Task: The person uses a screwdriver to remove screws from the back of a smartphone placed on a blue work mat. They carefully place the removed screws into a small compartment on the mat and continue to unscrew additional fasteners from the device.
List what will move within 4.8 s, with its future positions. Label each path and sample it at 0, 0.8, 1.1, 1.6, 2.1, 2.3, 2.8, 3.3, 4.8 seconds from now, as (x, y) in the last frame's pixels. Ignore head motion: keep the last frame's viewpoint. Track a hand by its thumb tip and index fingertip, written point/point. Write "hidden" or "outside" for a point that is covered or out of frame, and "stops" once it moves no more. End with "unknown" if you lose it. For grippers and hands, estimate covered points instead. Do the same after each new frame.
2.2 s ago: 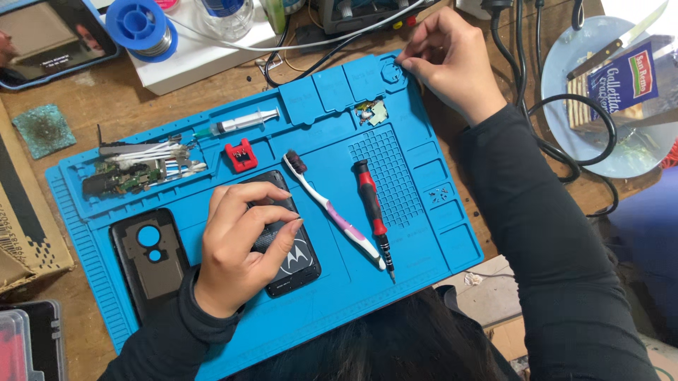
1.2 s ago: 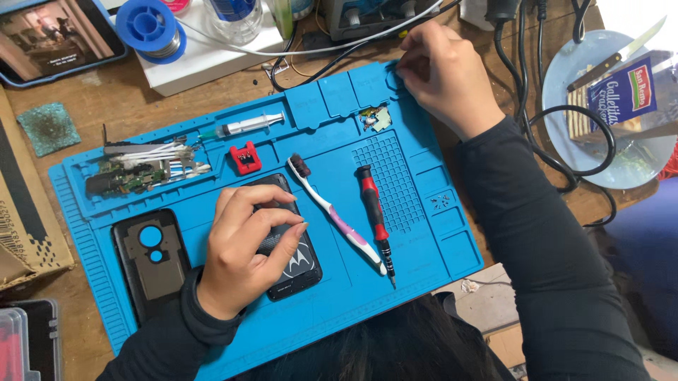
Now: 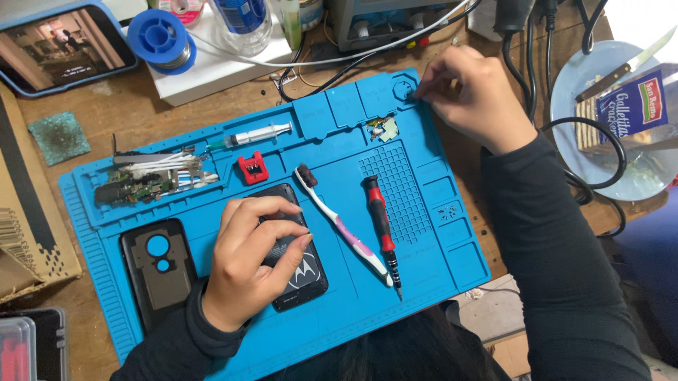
left hand: (308, 237)/(304, 233) (305, 224)/(299, 226) (308, 223)/(300, 224) (305, 219)/(296, 217) (304, 221)/(294, 219) (302, 223)/(293, 221) (301, 225)/(293, 221) (283, 232)/(279, 225) (277, 235)/(273, 229)
right hand: (427, 92)/(431, 85) (466, 102)/(470, 97) (481, 187)/(477, 191) (497, 241)/(491, 242) (486, 219)/(478, 225) (474, 215)/(477, 222) (481, 215)/(479, 226) (471, 211)/(476, 223) (465, 219)/(454, 221)

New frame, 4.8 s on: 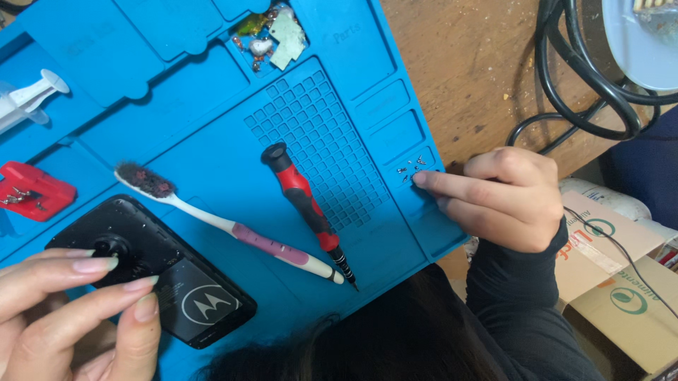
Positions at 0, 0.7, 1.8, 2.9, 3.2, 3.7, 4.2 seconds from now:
left hand: (143, 285)/(134, 276) (144, 288)/(133, 277) (170, 299)/(142, 283) (171, 303)/(151, 286) stops
right hand: (441, 179)/(424, 185) (443, 189)/(425, 196) (412, 194)/(436, 203) (414, 192)/(435, 209) (420, 192)/(436, 210) (417, 190)/(432, 206) (414, 188)/(438, 202)

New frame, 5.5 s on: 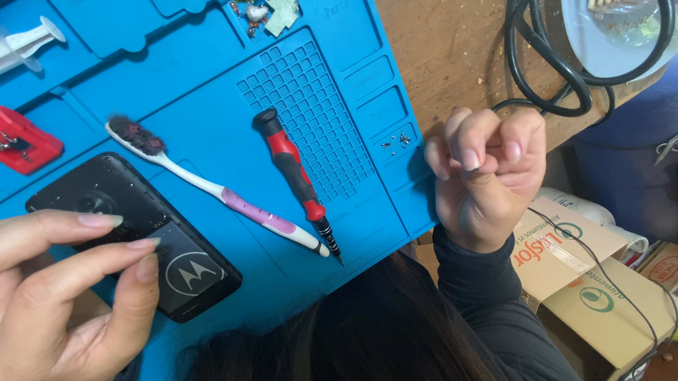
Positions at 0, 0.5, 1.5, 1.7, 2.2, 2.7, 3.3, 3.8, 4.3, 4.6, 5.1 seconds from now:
tiny metal screw: hidden hidden hidden hidden (383, 147) (380, 152) (426, 156) (400, 139) (400, 138) hidden hidden
left hand: (146, 255)/(135, 240) (144, 254)/(133, 241) (153, 256)/(136, 238) (153, 255)/(139, 239) (153, 257)/(137, 240) (162, 266)/(142, 239) (150, 259)/(134, 237) (150, 258)/(133, 237) stops
right hand: (479, 159)/(506, 156) (472, 136)/(503, 127) (428, 123)/(461, 139) (411, 143)/(443, 164) (398, 143)/(430, 150) (401, 141)/(430, 154) (428, 152)/(480, 136) (411, 136)/(467, 135) (421, 137)/(471, 138) (427, 131)/(483, 136) (416, 132)/(451, 162)

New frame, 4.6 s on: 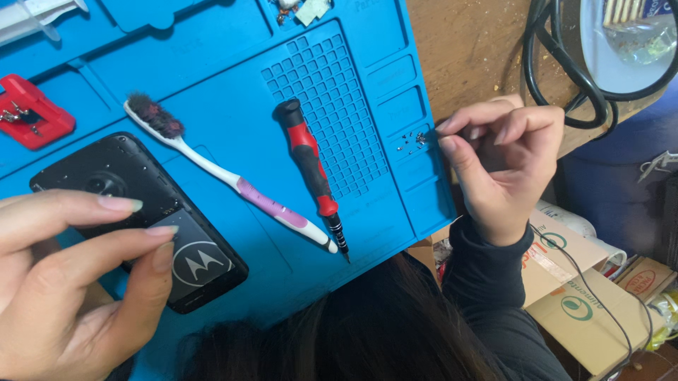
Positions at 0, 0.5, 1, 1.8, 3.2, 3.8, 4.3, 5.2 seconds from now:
left hand: (164, 244)/(148, 223) (164, 241)/(150, 222) (165, 242)/(150, 225) (164, 244)/(149, 222) (166, 243)/(152, 223) (165, 240)/(154, 223) (164, 243)/(153, 222) (172, 256)/(171, 244)
right hand: (447, 134)/(505, 142) (436, 134)/(467, 167) (440, 130)/(473, 158) (473, 142)/(507, 117) (415, 145)/(463, 159) (443, 138)/(509, 132) (465, 127)/(505, 103) (415, 149)/(462, 162)

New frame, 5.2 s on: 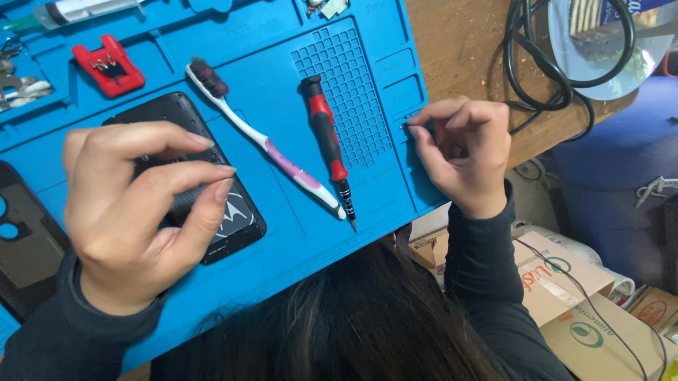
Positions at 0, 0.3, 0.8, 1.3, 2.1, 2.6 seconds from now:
left hand: (225, 178)/(223, 173) (229, 179)/(225, 176) (232, 179)/(230, 178) (224, 195)/(221, 193) (107, 89)/(84, 95) (110, 86)/(95, 93)
right hand: (417, 127)/(456, 131) (415, 123)/(439, 128) (454, 121)/(490, 130) (434, 115)/(443, 137) (430, 118)/(443, 121) (427, 117)/(442, 122)

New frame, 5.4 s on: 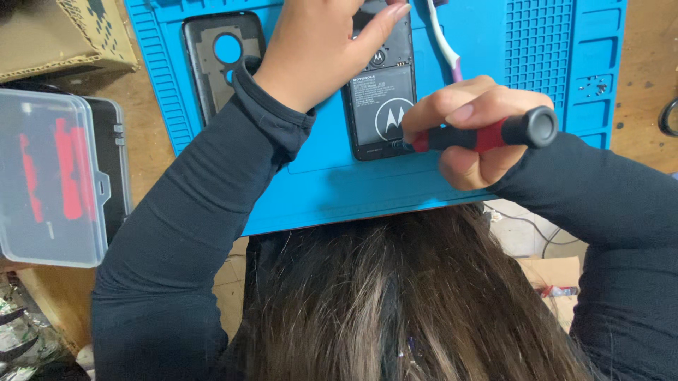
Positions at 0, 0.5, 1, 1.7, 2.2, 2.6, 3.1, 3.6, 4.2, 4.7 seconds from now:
red and black precision screwdriver: (471, 134) (471, 134) (462, 143) (420, 134) (413, 127) (397, 119) hidden hidden hidden hidden
right hand: (457, 153)/(457, 115) (455, 154)/(457, 115) (447, 162)/(442, 129) (422, 159)/(421, 132) (428, 145)/(395, 128) (396, 132)/(377, 100) (406, 148)/(403, 95) (415, 177)/(416, 101) (440, 129)/(431, 94) (445, 130)/(422, 70)

